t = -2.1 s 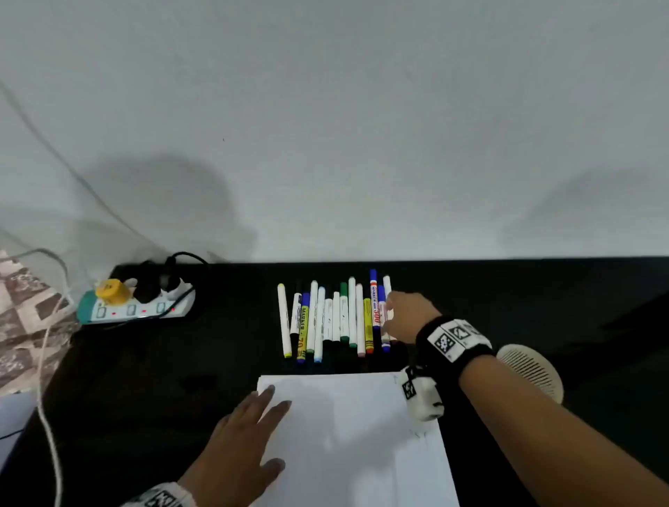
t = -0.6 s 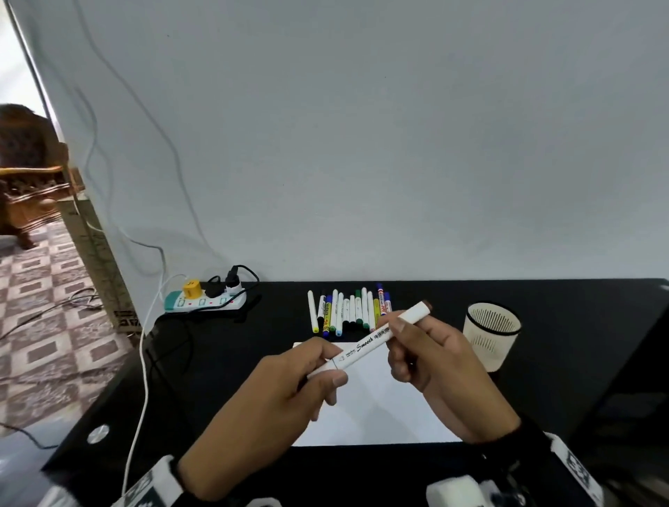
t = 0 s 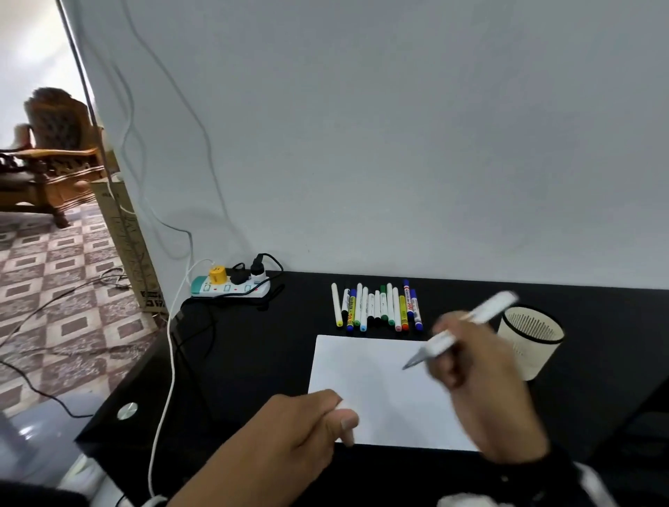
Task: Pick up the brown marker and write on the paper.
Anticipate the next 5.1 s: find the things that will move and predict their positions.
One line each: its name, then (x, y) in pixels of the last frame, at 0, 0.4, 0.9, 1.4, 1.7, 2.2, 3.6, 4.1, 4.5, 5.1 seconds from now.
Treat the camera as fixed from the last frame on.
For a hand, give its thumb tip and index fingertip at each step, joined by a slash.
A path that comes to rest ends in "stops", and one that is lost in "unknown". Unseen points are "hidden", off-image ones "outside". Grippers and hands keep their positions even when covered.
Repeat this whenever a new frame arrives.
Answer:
white marker with brown end: (462, 328) (402, 301) (361, 324) (356, 327) (356, 328) (356, 330) (416, 340) (420, 360) (419, 398) (523, 401)
left hand: (356, 406)/(348, 441) (322, 400)/(314, 387) (325, 399)/(320, 368) (326, 398)/(321, 363) (326, 398)/(321, 367) (326, 397)/(321, 363) (356, 379)/(344, 389) (380, 386)/(381, 398) (392, 393)/(381, 402) (348, 429)/(350, 396)
right hand: (444, 323)/(436, 340) (379, 300)/(375, 302) (345, 323)/(344, 336) (341, 329)/(342, 339) (341, 328)/(342, 337) (342, 331)/(342, 337) (397, 338)/(390, 349) (401, 355)/(393, 371) (450, 408)/(455, 405) (529, 417)/(535, 413)

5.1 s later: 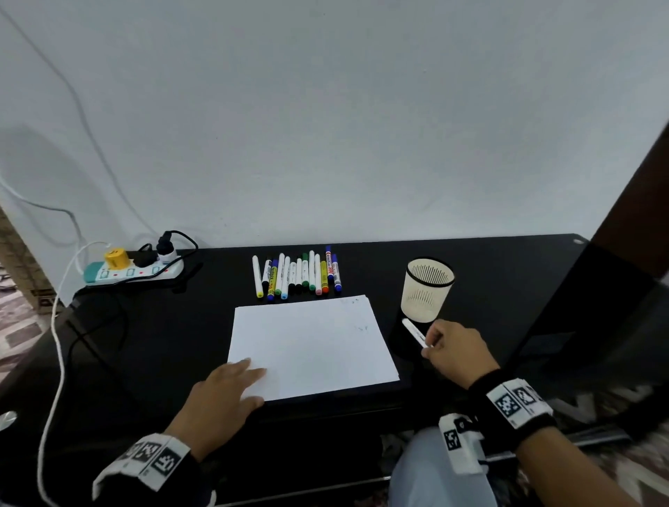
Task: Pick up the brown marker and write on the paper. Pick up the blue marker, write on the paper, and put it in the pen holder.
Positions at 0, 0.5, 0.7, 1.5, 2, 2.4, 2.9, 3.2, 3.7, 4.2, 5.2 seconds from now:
white marker with brown end: (420, 339) (423, 345) (409, 350) stops
blue and white marker: (337, 273) (337, 273) (337, 273) (336, 268) (361, 260) (304, 304) (305, 314) (366, 245) (272, 287) (271, 291) (277, 291)
left hand: (263, 392)/(267, 360) (262, 400)/(266, 368) (261, 398)/(266, 367) (259, 398)/(264, 364) (261, 393)/(265, 361) (291, 337)/(287, 331) (260, 359)/(251, 397) (221, 371)/(203, 398) (241, 378)/(236, 358) (240, 375)/(234, 350) (241, 376)/(234, 352)
right hand: (425, 351)/(429, 347) (421, 355)/(433, 350) (398, 320)/(408, 323) (337, 286)/(347, 284) (362, 249)/(371, 249) (324, 261)/(327, 269) (299, 299)/(294, 316) (346, 244)/(332, 247) (251, 296)/(253, 305) (248, 298)/(257, 309) (254, 295)/(261, 306)

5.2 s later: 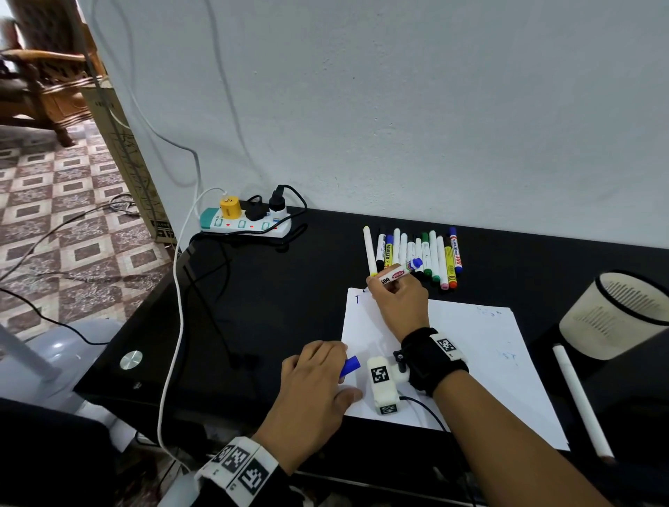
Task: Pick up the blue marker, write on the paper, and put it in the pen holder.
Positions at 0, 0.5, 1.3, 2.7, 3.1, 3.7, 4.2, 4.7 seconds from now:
blue and white marker: (395, 275) (392, 276) (406, 273) (478, 292) (524, 311) (614, 332) (634, 303) outside
left hand: (364, 380)/(356, 347) (364, 383)/(356, 349) (364, 381)/(357, 348) (379, 352)/(367, 364) (454, 381)/(436, 405) (606, 416)/(547, 439) (572, 298)/(566, 289) (550, 340)/(541, 319)
right hand: (373, 277)/(379, 292) (373, 285)/(381, 300) (385, 278)/(387, 286) (463, 288)/(451, 301) (504, 300)/(497, 338) (585, 331)/(576, 376) outside outside

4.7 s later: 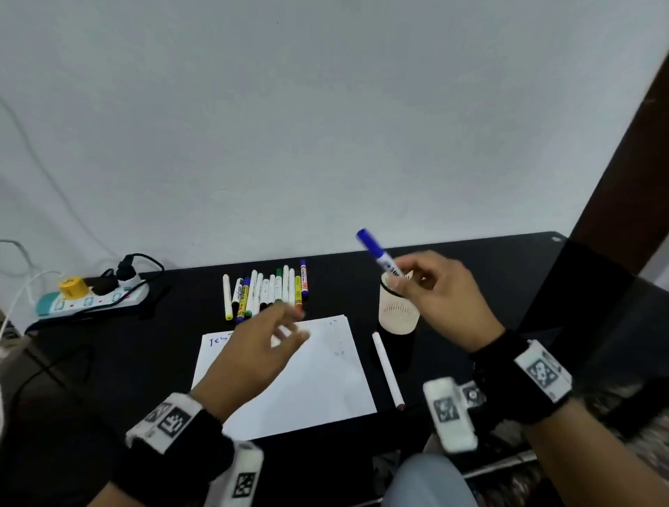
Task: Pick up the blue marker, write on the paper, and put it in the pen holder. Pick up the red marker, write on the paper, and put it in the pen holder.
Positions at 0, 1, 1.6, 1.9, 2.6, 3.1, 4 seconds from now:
blue and white marker: (385, 260) (394, 280) stops
blue marker with red band: (304, 280) (304, 280) (302, 274) (304, 274) (231, 344) (215, 347) (243, 313)
left hand: (307, 330)/(304, 317) (240, 416)/(235, 377) (248, 434)/(238, 407) (247, 431)/(237, 410) (206, 388)/(203, 394) (190, 417)/(182, 451) (194, 412)/(183, 380)
right hand: (390, 279)/(388, 272) (352, 238)/(354, 234) (303, 286)/(312, 287) (304, 279)/(313, 285) (256, 312)/(255, 319) (174, 366)/(183, 396) (224, 321)/(220, 327)

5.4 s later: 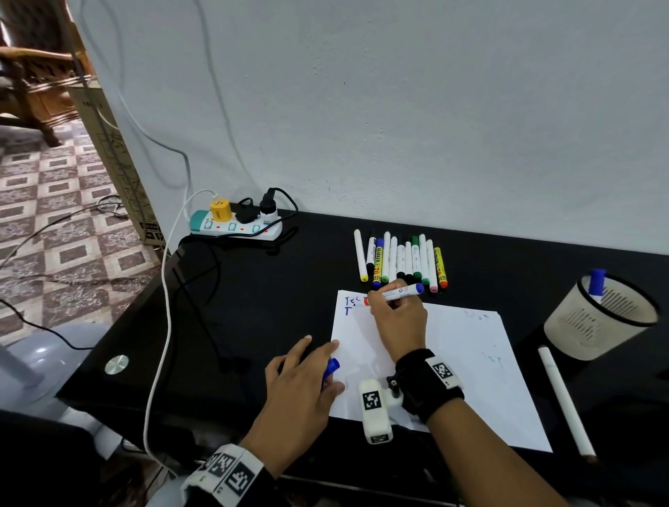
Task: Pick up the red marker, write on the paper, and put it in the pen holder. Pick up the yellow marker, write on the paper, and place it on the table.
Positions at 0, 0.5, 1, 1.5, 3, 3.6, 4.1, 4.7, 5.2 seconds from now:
blue marker with red band: (391, 296) (395, 296) (400, 295) (409, 295) (480, 380) (644, 290) (632, 287) (607, 291) (607, 291)
left hand: (342, 375)/(340, 336) (341, 375)/(339, 336) (341, 376)/(339, 336) (341, 374)/(339, 336) (454, 418)/(430, 420) (374, 410)/(359, 365) (360, 417)/(343, 359) (356, 425)/(341, 393) (358, 434)/(343, 398)
right hand: (374, 293)/(376, 298) (379, 295)/(382, 303) (383, 293)/(387, 302) (394, 290)/(393, 295) (504, 406)/(503, 386) (643, 300)/(657, 292) (627, 291)/(642, 295) (470, 257)/(472, 262) (445, 271)/(452, 279)

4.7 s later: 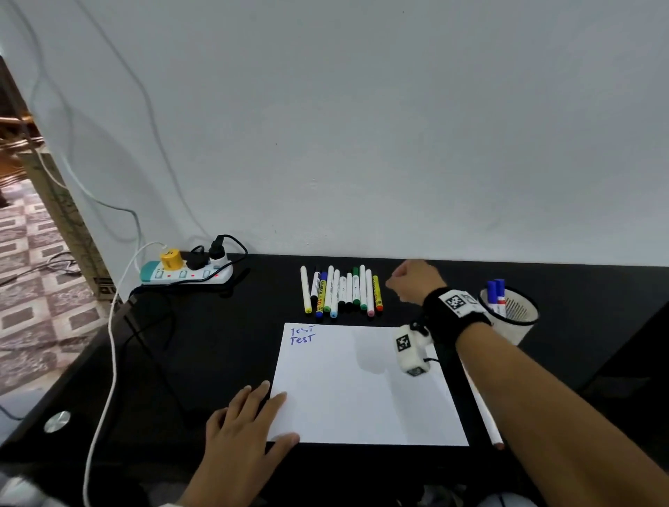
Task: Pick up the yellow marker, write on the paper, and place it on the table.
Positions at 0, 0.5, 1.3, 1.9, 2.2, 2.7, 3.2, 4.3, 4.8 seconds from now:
yellow marker with red tip: (377, 292) (378, 290) (348, 378) (438, 281) (357, 306) (325, 332) (322, 336) (331, 328) (331, 354)
left hand: (294, 447)/(285, 421) (297, 455)/(287, 425) (319, 409)/(318, 423) (265, 431)/(243, 467) (241, 404)/(245, 390) (266, 419)/(276, 393) (267, 420)/(276, 394) (265, 420)/(276, 393) (278, 398)/(288, 388)
right hand: (391, 281)/(395, 285) (379, 296)/(384, 302) (385, 349)/(376, 346) (417, 276)/(415, 293) (332, 308)/(331, 307) (307, 331)/(309, 343) (304, 337)/(308, 345) (310, 328)/(314, 332) (314, 351)/(314, 370)

